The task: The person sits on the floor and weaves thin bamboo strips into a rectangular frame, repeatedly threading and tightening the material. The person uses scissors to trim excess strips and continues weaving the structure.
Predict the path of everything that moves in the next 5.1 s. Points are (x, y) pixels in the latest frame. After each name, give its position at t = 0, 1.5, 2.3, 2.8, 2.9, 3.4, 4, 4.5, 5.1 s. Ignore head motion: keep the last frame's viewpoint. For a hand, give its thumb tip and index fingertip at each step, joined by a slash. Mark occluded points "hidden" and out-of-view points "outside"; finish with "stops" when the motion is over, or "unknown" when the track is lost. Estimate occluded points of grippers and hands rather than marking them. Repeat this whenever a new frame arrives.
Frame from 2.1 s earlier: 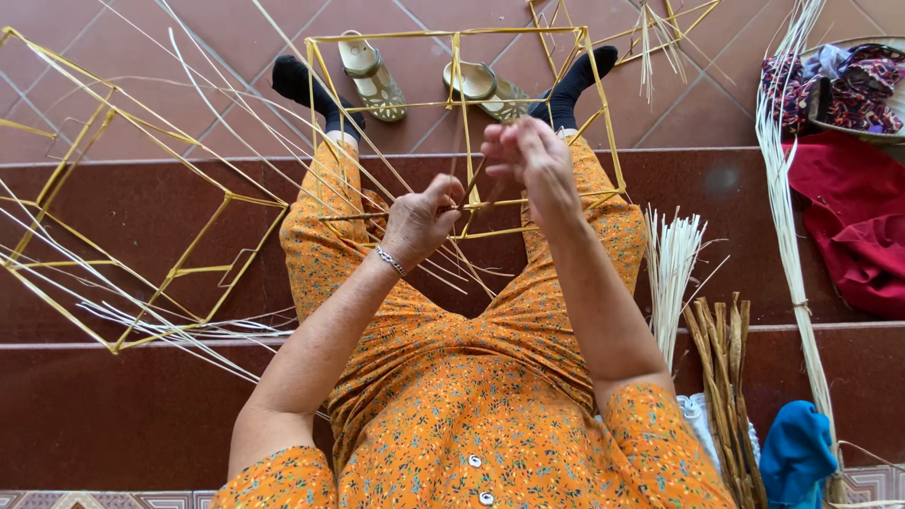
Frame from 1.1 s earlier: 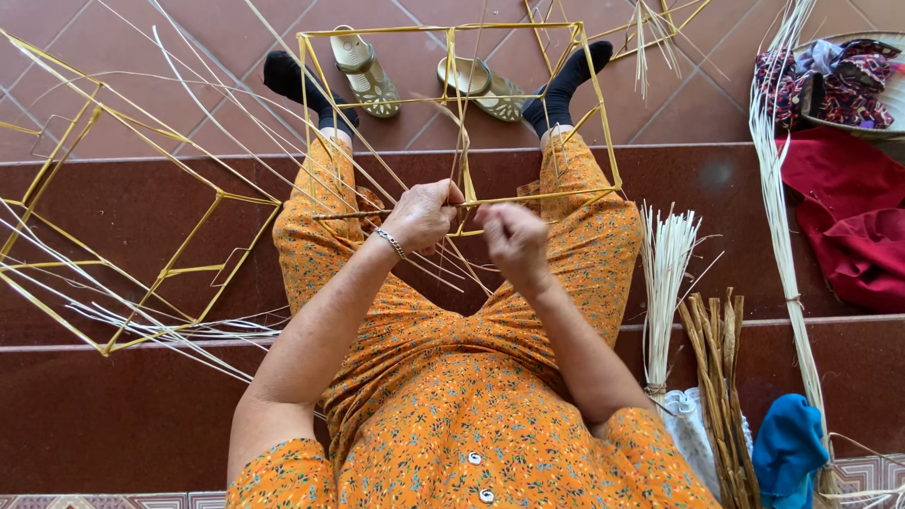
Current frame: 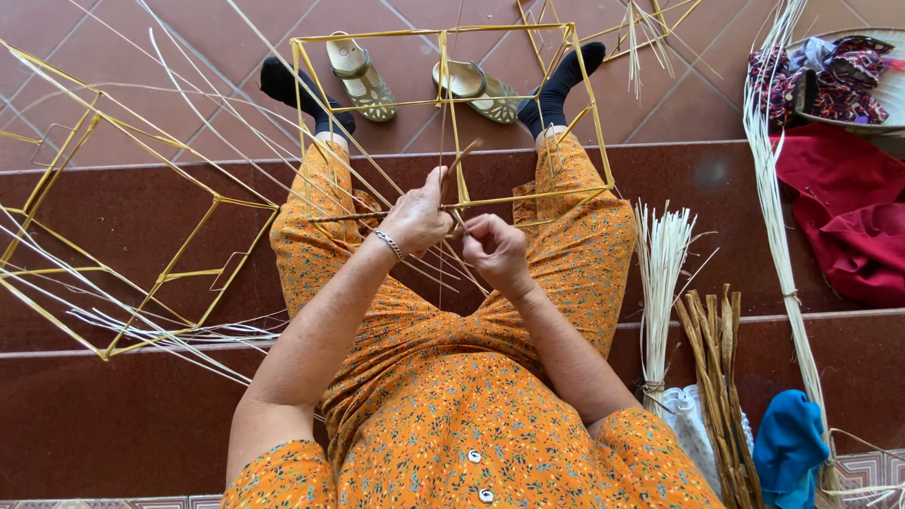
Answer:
brown fibre wrapping strip: (455, 191) (462, 220) (469, 215) stops
left hand: (439, 218)/(438, 170) (446, 211)/(446, 187) (395, 230)/(393, 235) (387, 243)/(387, 244) (387, 244)/(389, 245) (400, 262)/(401, 245) (413, 263)/(408, 268) (421, 241)/(420, 244) (419, 259)/(412, 256)
right hand: (472, 236)/(474, 242) (473, 223)/(479, 223) (480, 224)/(486, 226) (479, 209)/(479, 191) (481, 208)/(480, 192) (489, 195)/(482, 188) (485, 197)/(480, 190) (485, 196)/(479, 187) (477, 215)/(472, 209)

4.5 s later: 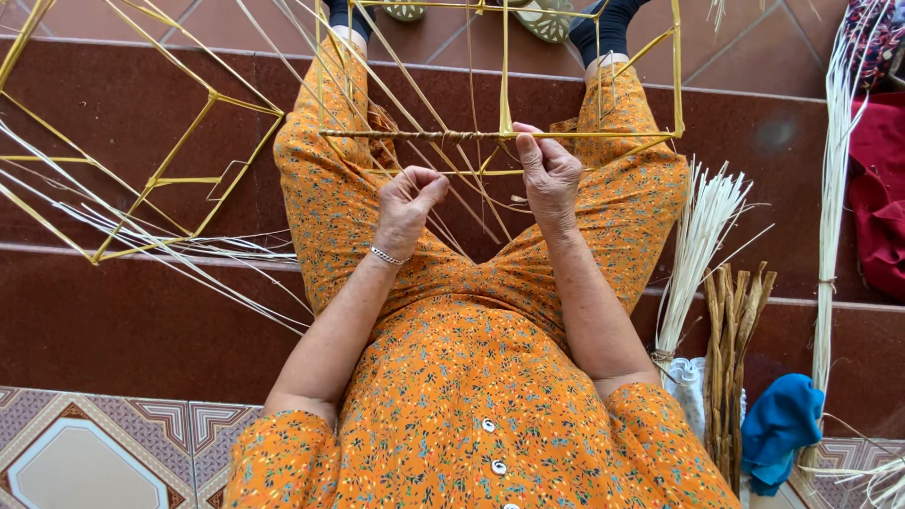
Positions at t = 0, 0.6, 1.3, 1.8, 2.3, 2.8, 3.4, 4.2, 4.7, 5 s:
yellow rectangular wire frame: (501, 57) (499, 61) (505, 60) (506, 52) (518, 60) (532, 60) stops
brown fibre wrapping strip: (503, 153) (496, 154) (484, 163) (491, 167) (519, 185) (552, 141) (530, 165) (555, 143) (539, 174) (548, 162)
left hand: (444, 181)/(442, 184) (439, 201)/(431, 197) (439, 174)/(427, 170) (432, 191)/(411, 185) (491, 202)/(489, 191) (508, 163)/(525, 150) (521, 177)/(518, 164) (520, 163)/(529, 156) (520, 164)/(526, 155) (518, 168)/(533, 140)
right hand: (523, 138)/(516, 127) (510, 159)/(504, 151) (456, 181)/(455, 175) (460, 178)/(460, 174) (528, 206)/(532, 202) (568, 118)/(605, 120) (527, 199)/(539, 174) (569, 115)/(588, 101) (521, 201)/(525, 196) (577, 154)/(583, 155)

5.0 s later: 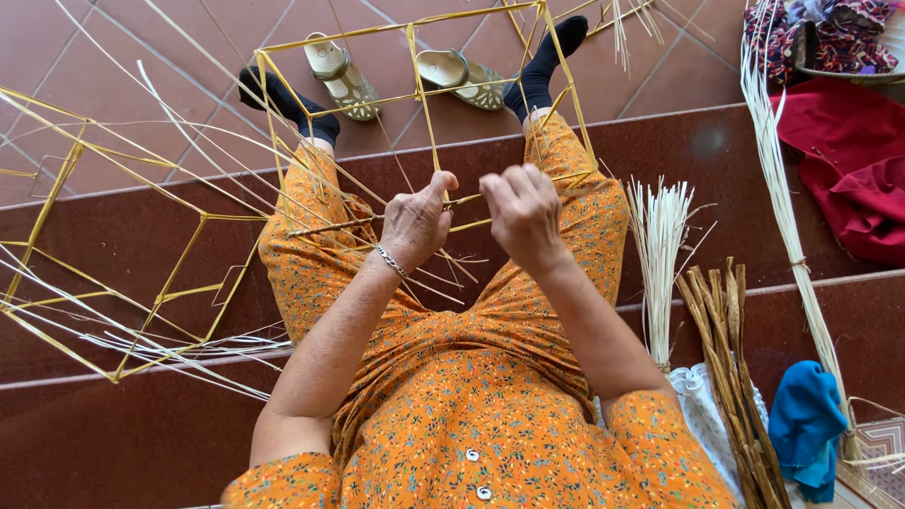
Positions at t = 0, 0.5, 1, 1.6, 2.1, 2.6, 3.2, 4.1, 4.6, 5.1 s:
brown fibre wrapping strip: (467, 199) (489, 166) (464, 210) (462, 218) (464, 217) (468, 215) (464, 219) (470, 187) (461, 209) (462, 220)
thin pale bamboo strip: hidden hidden hidden hidden (137, 306) outside (418, 101) (422, 118) (431, 123) (442, 120)
left hand: (448, 210)/(449, 184) (437, 206)/(452, 201) (412, 223)/(412, 190) (187, 349)/(187, 353) (229, 345)/(236, 347) (63, 382)/(70, 378) (441, 147)/(433, 141) (461, 186)/(455, 169) (458, 190)/(463, 187) (461, 196)/(460, 194)
right hand: (486, 187)/(492, 187) (475, 185)/(483, 184) (465, 221)/(472, 220) (467, 231)/(471, 227) (470, 230)/(476, 226) (476, 227)/(476, 223) (469, 235)/(471, 229) (454, 158)/(467, 153) (461, 221)/(461, 210) (450, 227)/(472, 220)

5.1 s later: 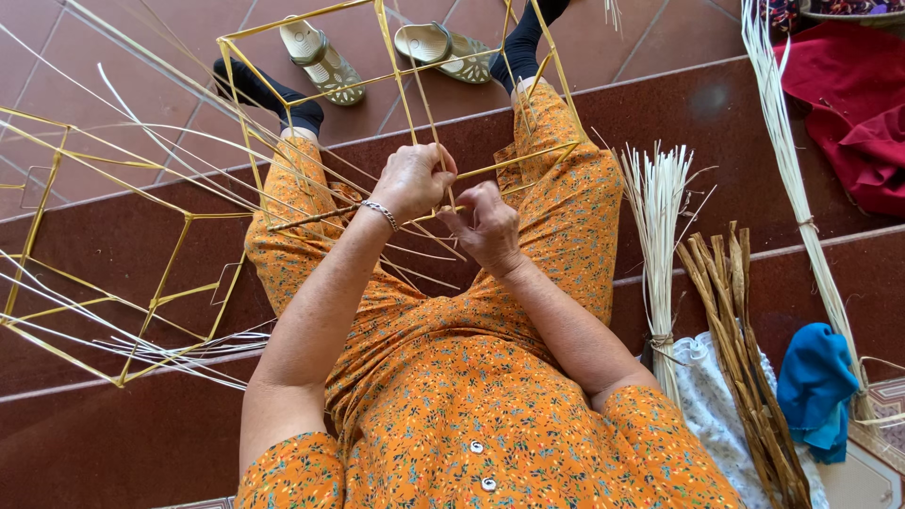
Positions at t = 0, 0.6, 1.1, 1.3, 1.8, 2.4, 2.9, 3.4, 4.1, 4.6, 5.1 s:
brown fibre wrapping strip: (452, 202) (469, 208) (468, 180) (462, 169) (459, 191) (467, 167) (464, 191) (458, 197) (472, 189) (474, 188) (483, 198)
thin pale bamboo strip: (424, 99) (392, 87) (410, 106) (399, 105) (433, 102) (379, 68) (421, 90) (352, 106) stops
thin pale bamboo strip: hidden hidden hidden hidden hidden hidden hidden hidden (140, 329) (118, 370) (4, 361)
left hand: (449, 177)/(449, 175) (440, 185)/(461, 150) (453, 190)/(447, 171) (456, 191)/(450, 174) (453, 197)/(456, 189) (456, 196)/(461, 170) (451, 197)/(458, 188) (371, 205)/(349, 161) (188, 364)/(191, 368) (152, 390)/(160, 390) outside/(2, 354)
right hand: (440, 211)/(463, 202) (475, 193)/(476, 198) (477, 177)/(492, 180) (466, 152)/(482, 148) (462, 216)/(469, 192) (464, 139)/(465, 116) (474, 191)/(476, 183) (454, 203)/(456, 194) (473, 206)/(469, 197) (476, 207)/(470, 197) (491, 208)/(495, 202)

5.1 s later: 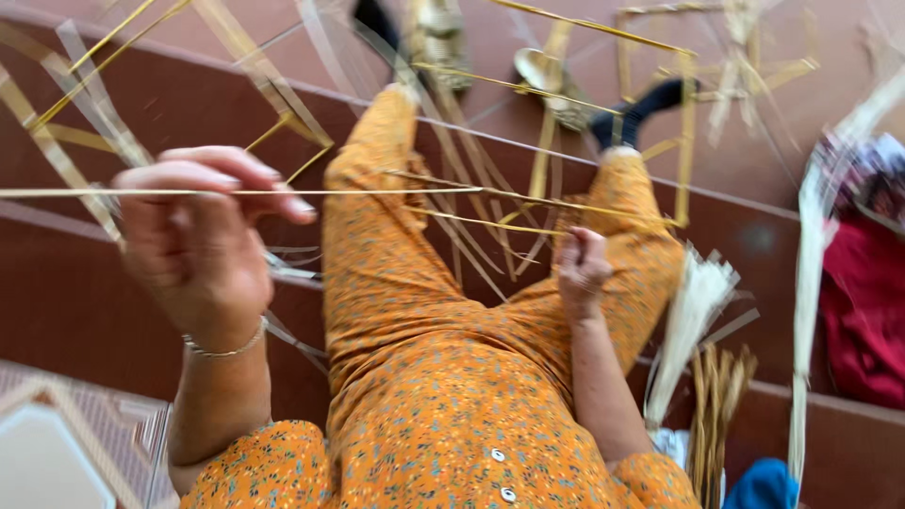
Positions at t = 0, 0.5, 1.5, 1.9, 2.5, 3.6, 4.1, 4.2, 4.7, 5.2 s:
yellow rectangular wire frame: (544, 120) (544, 120) (539, 110) (538, 110) (530, 110) stops
brown fibre wrapping strip: (563, 223) (569, 220) (598, 174) (573, 199) (565, 220) (583, 211) (598, 195) (596, 206) stops
thin pale bamboo strip: (212, 192) (599, 106) (549, 115) (548, 121) (556, 116) (557, 113) (564, 119) (560, 114) (567, 111) (589, 140)
left hand: (200, 185)/(210, 184) (610, 153)/(608, 148) (579, 194)/(579, 175) (576, 198)/(580, 193) (569, 206)/(567, 203) (569, 206)/(574, 192) (571, 208)/(574, 198) (566, 211)/(570, 203) (567, 212)/(577, 187) (575, 208)/(580, 204)
right hand: (568, 235)/(572, 231) (568, 236)/(573, 228) (615, 177)/(624, 160) (571, 216)/(575, 218) (555, 226)/(577, 228) (598, 222)/(606, 225) (617, 180)/(636, 167) (625, 183)/(637, 190) (609, 203)/(614, 200) (616, 192)/(622, 194)

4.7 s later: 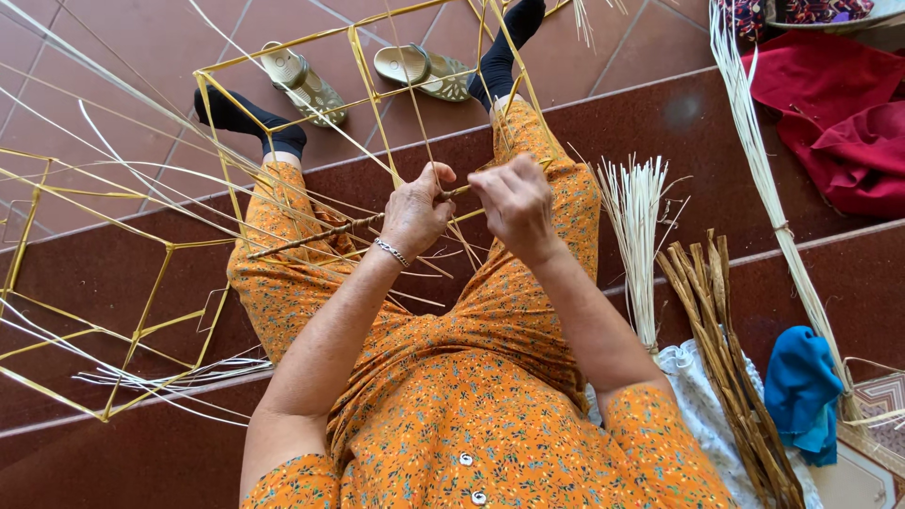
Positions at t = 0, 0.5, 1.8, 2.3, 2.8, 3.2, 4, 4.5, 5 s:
brown fibre wrapping strip: (461, 189) (468, 189) (479, 199) (490, 202) (477, 211) (473, 216) (471, 183) (472, 208) (471, 216)
thin pale bamboo strip: (416, 107) (448, 124) (381, 125) stops
thin pale bamboo strip: hidden hidden (110, 349) (86, 420) (360, 215) (441, 113) (409, 128) (414, 141) (414, 131)
left hand: (451, 205)/(447, 179) (453, 200)/(458, 193) (188, 384)/(181, 398) (95, 418)/(101, 417) (320, 215)/(317, 208) (462, 167)/(457, 156) (469, 192)/(460, 185) (470, 198)/(471, 190) (465, 198)/(467, 196)
right hand: (472, 185)/(474, 181) (477, 170)/(484, 169) (478, 205)/(482, 210) (483, 203)/(488, 209) (480, 218)/(481, 213) (478, 224)/(478, 218) (477, 171)/(487, 157) (471, 222)/(471, 215) (468, 225)/(474, 220)

